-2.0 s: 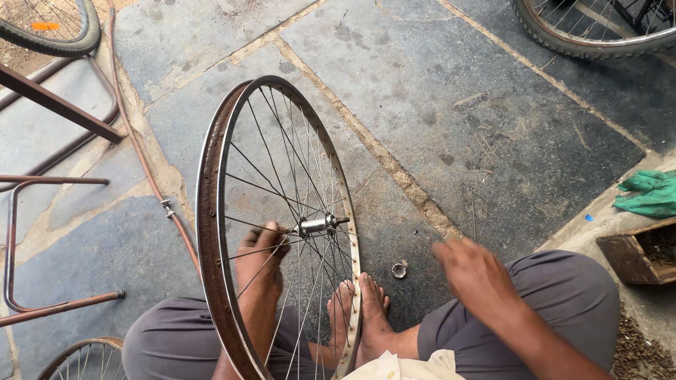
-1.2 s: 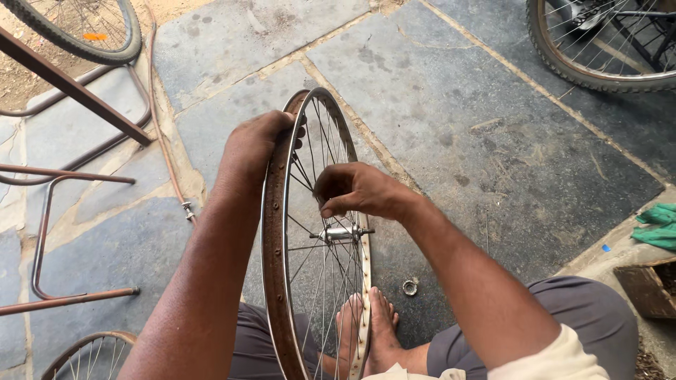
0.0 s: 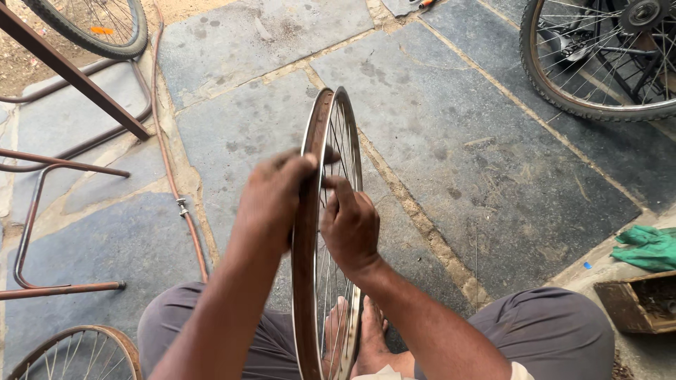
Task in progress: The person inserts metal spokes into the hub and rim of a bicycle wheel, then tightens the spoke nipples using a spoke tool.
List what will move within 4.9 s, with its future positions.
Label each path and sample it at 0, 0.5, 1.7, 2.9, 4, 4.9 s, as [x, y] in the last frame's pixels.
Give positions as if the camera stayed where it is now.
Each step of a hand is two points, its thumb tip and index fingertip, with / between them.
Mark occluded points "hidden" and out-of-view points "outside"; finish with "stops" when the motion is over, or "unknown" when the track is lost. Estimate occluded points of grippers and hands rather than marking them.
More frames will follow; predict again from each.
rusty spoked bicycle wheel with chrome hub: [327, 234] [321, 239] [314, 241] [329, 175] [360, 216] [365, 206]
left hand: [305, 164]/[324, 164] [303, 218]/[319, 196] [293, 213]/[315, 201] [318, 161]/[335, 149] [383, 220]/[387, 191] [388, 204]/[390, 187]
right hand: [334, 192]/[328, 180] [343, 249]/[328, 212] [336, 257]/[327, 229] [406, 227]/[408, 221] [377, 175]/[389, 165] [385, 183]/[388, 168]

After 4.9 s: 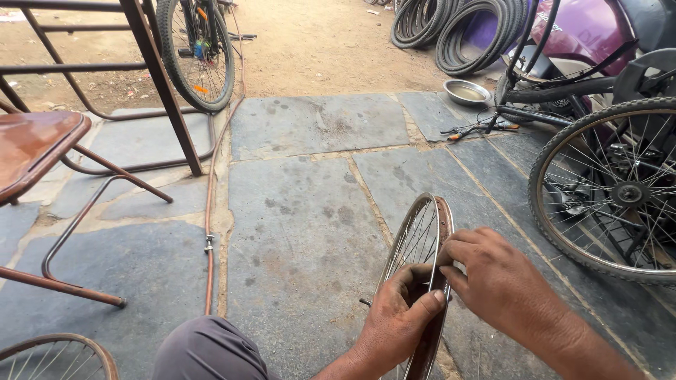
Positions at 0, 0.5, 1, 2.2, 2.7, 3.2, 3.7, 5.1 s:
rusty spoked bicycle wheel with chrome hub: [414, 290] [413, 291] [411, 288] [413, 275] [414, 275] [417, 266] [414, 277] [411, 292]
left hand: [434, 294]/[435, 280] [435, 275]/[436, 270] [434, 273]/[438, 270] [431, 270]/[433, 268] [432, 272]/[433, 270] [436, 268]/[440, 269] [432, 271]/[435, 270] [430, 277]/[435, 273]

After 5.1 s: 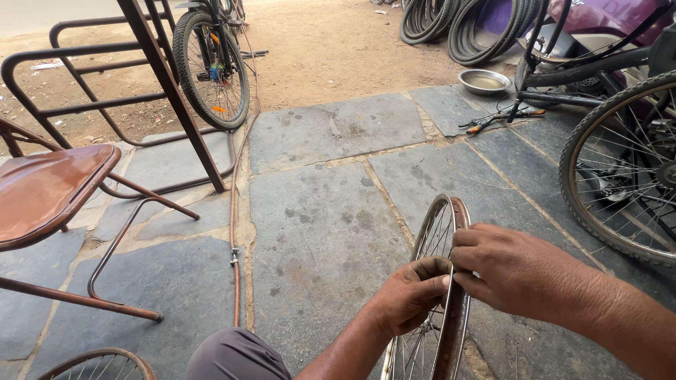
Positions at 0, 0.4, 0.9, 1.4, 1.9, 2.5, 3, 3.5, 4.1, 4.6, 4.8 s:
rusty spoked bicycle wheel with chrome hub: [430, 296] [432, 296] [441, 302] [443, 298] [437, 293] [435, 280] [415, 307] [421, 301] [388, 288] [391, 301] [388, 306]
small round metal spoke key: hidden hidden hidden hidden hidden hidden outside outside [436, 359] [427, 312] [408, 308]
left hand: [450, 278]/[455, 274] [453, 280]/[458, 272] [448, 278]/[458, 269] [450, 277]/[461, 268] [450, 272]/[461, 274] [444, 273]/[447, 274] [417, 280]/[426, 264] [392, 273]/[394, 283] [365, 251]/[368, 269] [364, 281]/[373, 293] [368, 286]/[372, 296]
right hand: [454, 283]/[461, 276] [453, 284]/[460, 276] [457, 284]/[465, 273] [460, 275]/[464, 265] [324, 378]/[325, 348] [326, 365]/[320, 345] [551, 318]/[547, 301] outside/[506, 374] [418, 369]/[421, 368] [411, 333]/[421, 319] [392, 325]/[403, 312]

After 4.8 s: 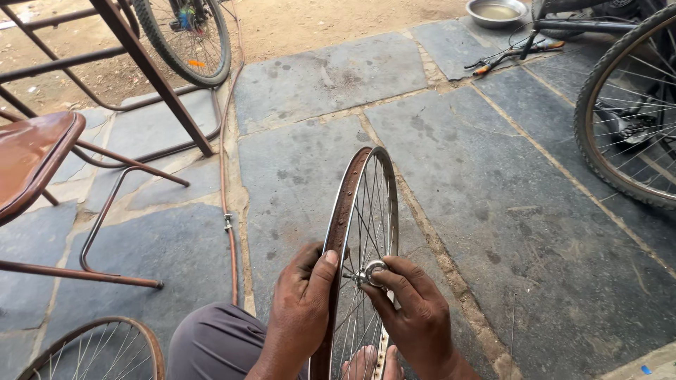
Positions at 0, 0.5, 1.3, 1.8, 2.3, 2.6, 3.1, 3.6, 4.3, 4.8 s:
small round metal spoke key: [376, 273] [366, 271] [373, 272] [366, 276] [360, 279] [358, 275] [344, 275] [337, 280] [361, 276] [364, 273]
left hand: [333, 250]/[341, 260] [331, 250]/[339, 242] [329, 253]/[340, 249] [326, 254]/[337, 252] [325, 257]/[335, 254] [326, 255]/[336, 253] [327, 256]/[332, 245] [327, 253]/[327, 236] [340, 258]/[344, 243] [342, 262]/[347, 242]
right hand: [364, 289]/[376, 274] [350, 286]/[367, 274] [350, 288]/[369, 274] [354, 290]/[367, 280] [350, 294]/[365, 279] [346, 290]/[361, 281] [349, 285]/[345, 271] [342, 279]/[344, 266] [346, 270]/[360, 256] [354, 279]/[363, 266]

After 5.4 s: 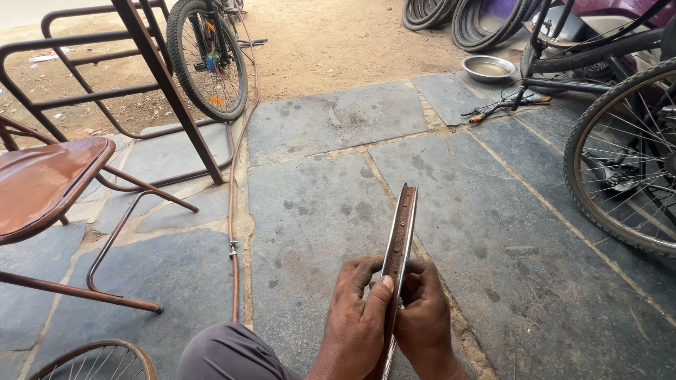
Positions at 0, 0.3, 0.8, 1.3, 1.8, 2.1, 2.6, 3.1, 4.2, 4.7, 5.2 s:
rusty spoked bicycle wheel with chrome hub: [397, 285] [388, 285] [396, 286] [396, 288] [398, 290] [404, 287] [409, 283] [410, 289] stops
left hand: [384, 280]/[386, 262] [372, 274]/[376, 263] [381, 278]/[385, 266] [383, 279]/[385, 265] [379, 272]/[387, 263] [387, 270]/[397, 263] [403, 292]/[396, 258] [404, 294]/[401, 260] stops
right hand: [380, 288]/[393, 271] [388, 305]/[382, 287] [382, 299]/[372, 280] [393, 302]/[391, 293] [398, 300]/[382, 277] [384, 288]/[399, 281] [389, 282]/[388, 272] [397, 288]/[408, 282] [396, 287]/[405, 278] [414, 299]/[402, 277] [388, 301]/[383, 285]

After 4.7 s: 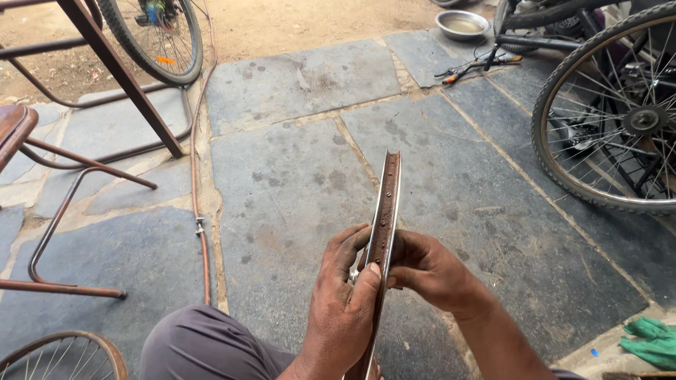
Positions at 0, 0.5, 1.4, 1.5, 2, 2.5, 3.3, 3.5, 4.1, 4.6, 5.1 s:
rusty spoked bicycle wheel with chrome hub: [376, 266] [373, 264] [371, 263] [370, 261] [366, 254] [372, 235] [349, 273] [351, 272] [361, 278] [344, 274] [355, 262]
small round metal spoke key: hidden hidden hidden hidden hidden hidden [418, 273] [419, 300] [410, 309] [415, 347] hidden
left hand: [372, 269]/[369, 234] [367, 272]/[368, 235] [365, 271]/[365, 233] [365, 269]/[365, 233] [359, 270]/[357, 234] [361, 264]/[359, 234] [317, 249]/[337, 271] [316, 250]/[314, 231] [313, 251]/[321, 231] [318, 373]/[287, 323] [317, 284]/[304, 236]
right hand: [382, 272]/[370, 250] [356, 274]/[351, 258] [376, 274]/[361, 250] [368, 273]/[366, 247] [369, 268]/[375, 243] [375, 263]/[382, 244] [422, 273]/[422, 271] [423, 297]/[422, 295] [414, 306]/[411, 302] [422, 338]/[419, 334] [389, 334]/[390, 322]

